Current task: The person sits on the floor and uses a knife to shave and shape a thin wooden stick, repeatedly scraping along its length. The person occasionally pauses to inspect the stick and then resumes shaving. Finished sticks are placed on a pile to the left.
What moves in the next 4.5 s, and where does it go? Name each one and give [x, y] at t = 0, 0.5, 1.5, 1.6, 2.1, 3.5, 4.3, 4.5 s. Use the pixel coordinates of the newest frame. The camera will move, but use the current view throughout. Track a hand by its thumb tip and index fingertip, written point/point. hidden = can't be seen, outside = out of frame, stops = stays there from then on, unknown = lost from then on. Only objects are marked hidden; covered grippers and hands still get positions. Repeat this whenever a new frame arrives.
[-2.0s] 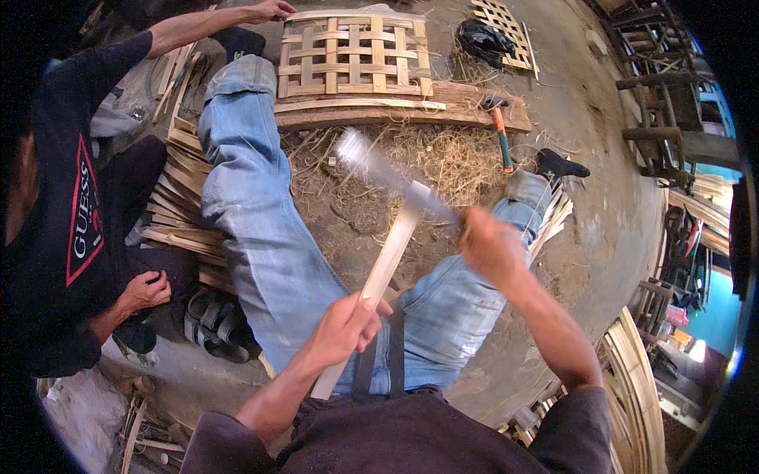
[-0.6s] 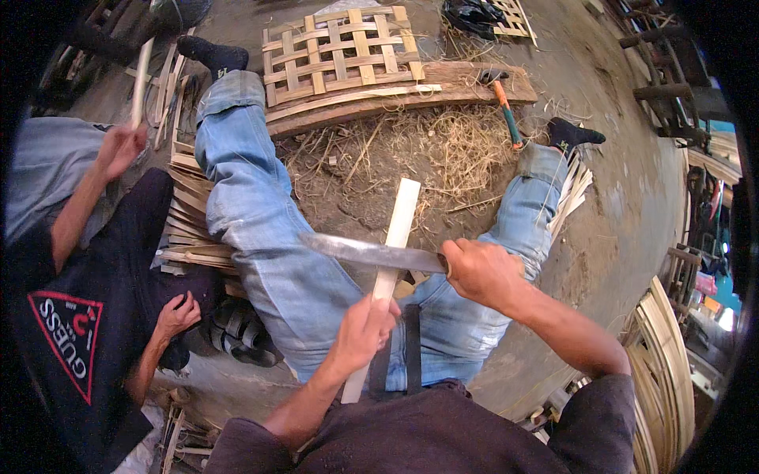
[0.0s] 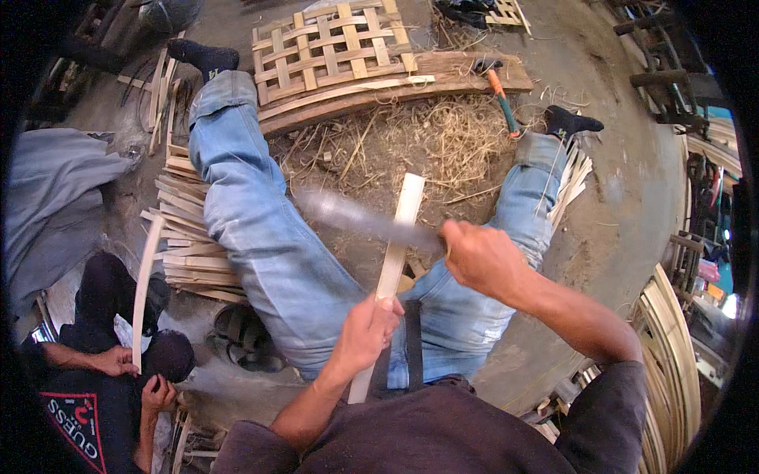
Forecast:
large knife with wooden handle: [401, 233] [399, 240] [401, 260] [402, 274] [471, 172] [426, 185] [408, 199] [381, 288]
wide flat bamboo strip: [387, 288] [388, 287] [393, 269] [396, 268] [395, 274] [365, 299] [344, 306] [348, 310]
left hand: [388, 297]/[398, 312] [392, 297]/[401, 311] [382, 329]/[383, 308] [383, 330]/[381, 306] [370, 333]/[395, 327] [357, 326]/[376, 321] [341, 307]/[351, 288] [340, 302]/[358, 291]
right hand: [453, 250]/[458, 236] [458, 242]/[461, 233] [453, 272]/[459, 262] [448, 282]/[453, 271] [449, 213]/[463, 194] [464, 230]/[469, 221] [450, 237]/[452, 228] [434, 278]/[434, 269]

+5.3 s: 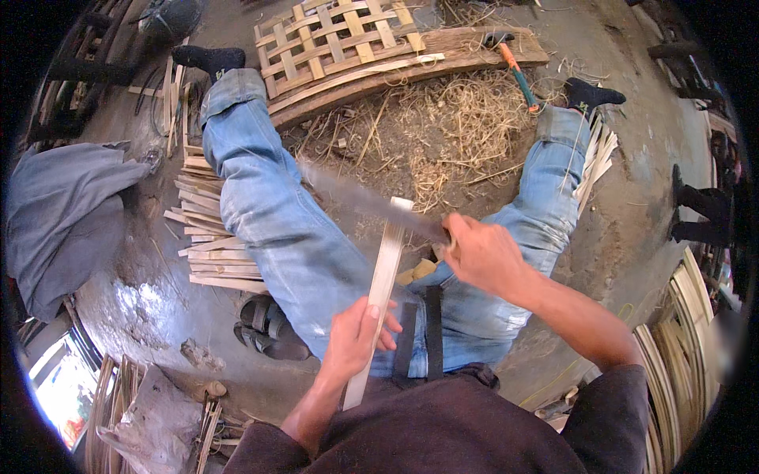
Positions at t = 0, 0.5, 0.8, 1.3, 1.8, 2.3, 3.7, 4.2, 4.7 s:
large knife with wooden handle: [403, 217] [388, 192] [396, 220] [491, 167] [418, 129] [418, 204] [410, 263] [412, 268] [418, 241]
wide flat bamboo strip: [377, 302] [380, 288] [382, 294] [377, 295] [376, 292] [375, 277] [373, 286] [373, 293] [373, 303]
left hand: [377, 303]/[392, 304] [384, 276]/[403, 268] [389, 285]/[401, 280] [381, 288]/[397, 284] [377, 302]/[389, 292] [377, 307]/[380, 306] [375, 299]/[375, 272] [373, 301]/[388, 298] [373, 306]/[376, 280]
right hand: [448, 250]/[454, 229] [417, 242]/[424, 220] [451, 227]/[449, 217] [481, 200]/[483, 182] [399, 196]/[410, 181] [468, 233]/[474, 222] [465, 269]/[467, 260] [458, 281]/[463, 269] [468, 253]/[472, 243]

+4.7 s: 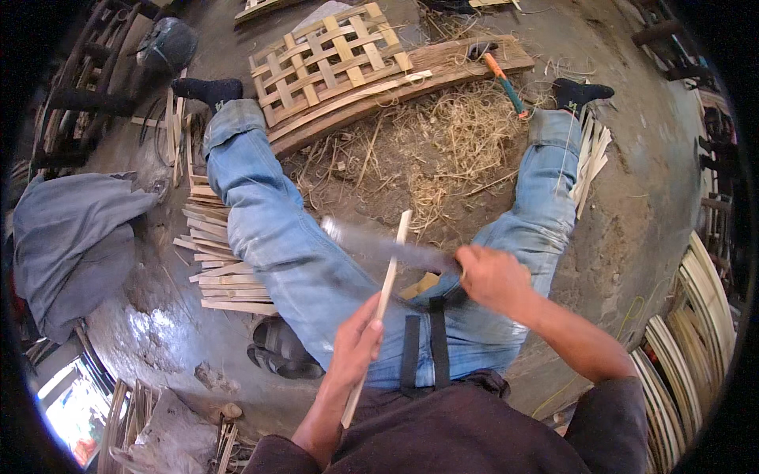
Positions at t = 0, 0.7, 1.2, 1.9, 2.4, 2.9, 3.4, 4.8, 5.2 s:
large knife with wooden handle: [417, 255] [441, 197] [410, 277] [474, 211] [580, 226] [493, 151] [462, 77] [474, 155] [461, 170]
wide flat bamboo strip: [378, 318] [382, 305] [373, 312] [398, 307] [575, 199] hidden hidden hidden hidden
narrow flat bamboo strip: hidden hidden hidden hidden hidden hidden hidden [207, 273] [116, 255]
left hand: [379, 321]/[380, 295] [374, 319]/[384, 299] [375, 315]/[386, 305] [400, 298]/[416, 305] [414, 222]/[421, 211] [476, 228]/[477, 213] [421, 119]/[416, 113] [218, 266]/[215, 256] [119, 266]/[116, 263]
right hand: [467, 263]/[470, 253] [473, 237]/[479, 226] [460, 287]/[463, 277] [482, 259]/[493, 249] [561, 222]/[571, 219] [468, 156]/[469, 165] [252, 399]/[293, 360] [482, 189]/[472, 193] [462, 205]/[460, 195]

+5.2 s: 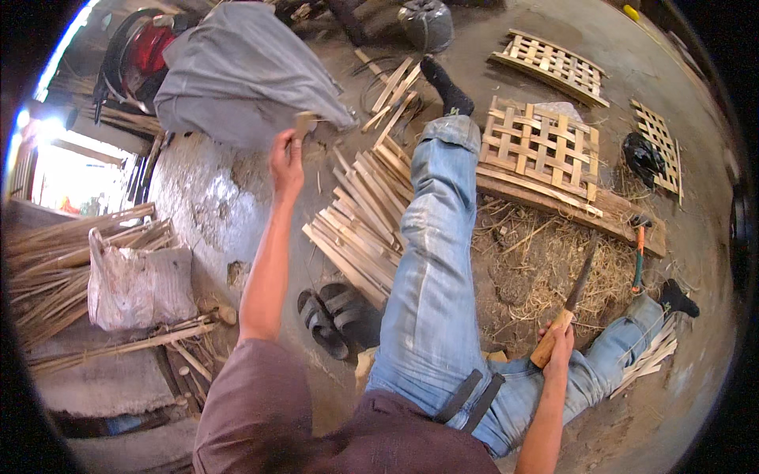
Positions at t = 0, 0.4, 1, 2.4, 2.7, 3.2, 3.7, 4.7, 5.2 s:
large knife with wooden handle: [574, 299] [574, 251] [584, 264] [513, 323] [517, 323] [552, 299] [536, 317] [534, 315] [505, 340]
narrow flat bamboo strip: [301, 128] [522, 264] [524, 293] [494, 328] [493, 331] [482, 341] [484, 337] [481, 343] [473, 351]
left hand: [296, 138]/[295, 133] [509, 279]/[509, 279] [510, 318]/[510, 325] [497, 334]/[497, 345] [495, 335]/[497, 346] [492, 343]/[493, 352] [485, 333]/[490, 350] [480, 346]/[476, 362] [485, 342]/[492, 337]
right hand: [558, 323]/[559, 317] [548, 270]/[545, 264] [547, 279]/[555, 278] [546, 344]/[552, 336] [529, 357]/[539, 347] [557, 338]/[563, 334] [556, 343]/[568, 334] [557, 351]/[564, 341] [538, 361]/[543, 356]

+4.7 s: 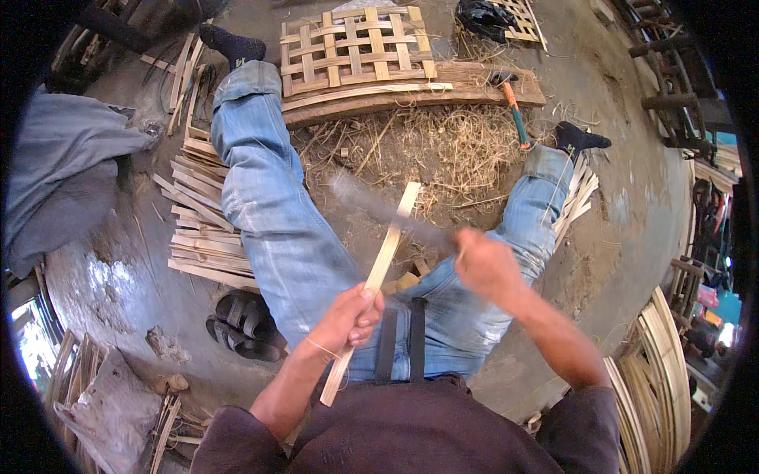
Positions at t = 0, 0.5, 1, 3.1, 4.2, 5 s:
large knife with wooden handle: [417, 226] [400, 267] [401, 279] [398, 275] [396, 294] [407, 262]
narrow flat bamboo strip: [371, 290] [371, 299] [367, 296] [366, 306] [354, 302] [361, 301]
left hand: [372, 294]/[379, 312] [376, 286]/[383, 272] [369, 291]/[383, 283] [371, 307]/[381, 314] [359, 304]/[365, 301] [368, 298]/[379, 292]
right hand: [464, 251]/[466, 236] [449, 269]/[451, 263] [448, 282]/[451, 274] [439, 305]/[444, 293] [438, 300]/[442, 291] [452, 283]/[456, 271]

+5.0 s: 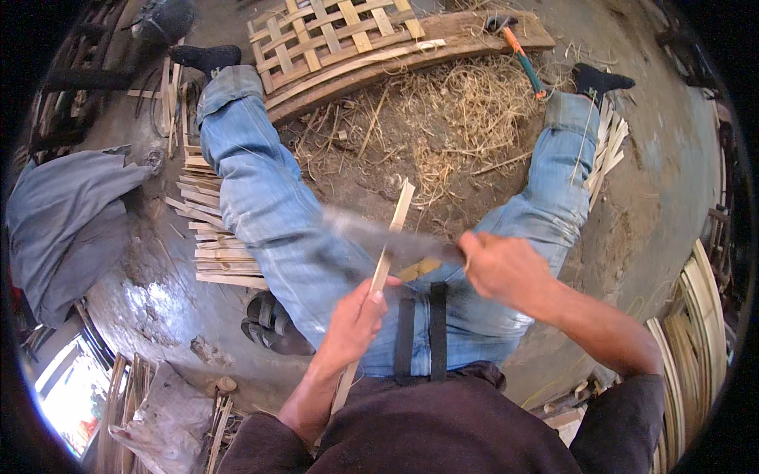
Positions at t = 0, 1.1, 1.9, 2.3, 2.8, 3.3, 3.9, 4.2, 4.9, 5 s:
large knife with wooden handle: [421, 245] [415, 255] [422, 217] [408, 259] [408, 251] [407, 257] [359, 366] [397, 280] [447, 213] [424, 236]
narrow flat bamboo strip: [374, 294] [362, 295] [372, 301] [363, 302] [364, 305] [363, 305] [369, 305] [371, 307] [370, 315] [369, 315]
left hand: [379, 291]/[393, 282] [365, 291]/[376, 282] [378, 302]/[385, 283] [365, 297]/[385, 297] [365, 300]/[377, 281] [360, 299]/[378, 293] [359, 294]/[385, 283] [377, 298]/[390, 289] [372, 302]/[381, 285] [369, 303]/[378, 283]
right hand: [474, 263]/[477, 249] [460, 272]/[466, 261] [480, 234]/[484, 227] [463, 269]/[464, 259] [462, 261]/[464, 250] [460, 268]/[463, 258] [419, 347]/[423, 341] [445, 298]/[451, 286] [481, 250]/[489, 242] [470, 270]/[478, 260]

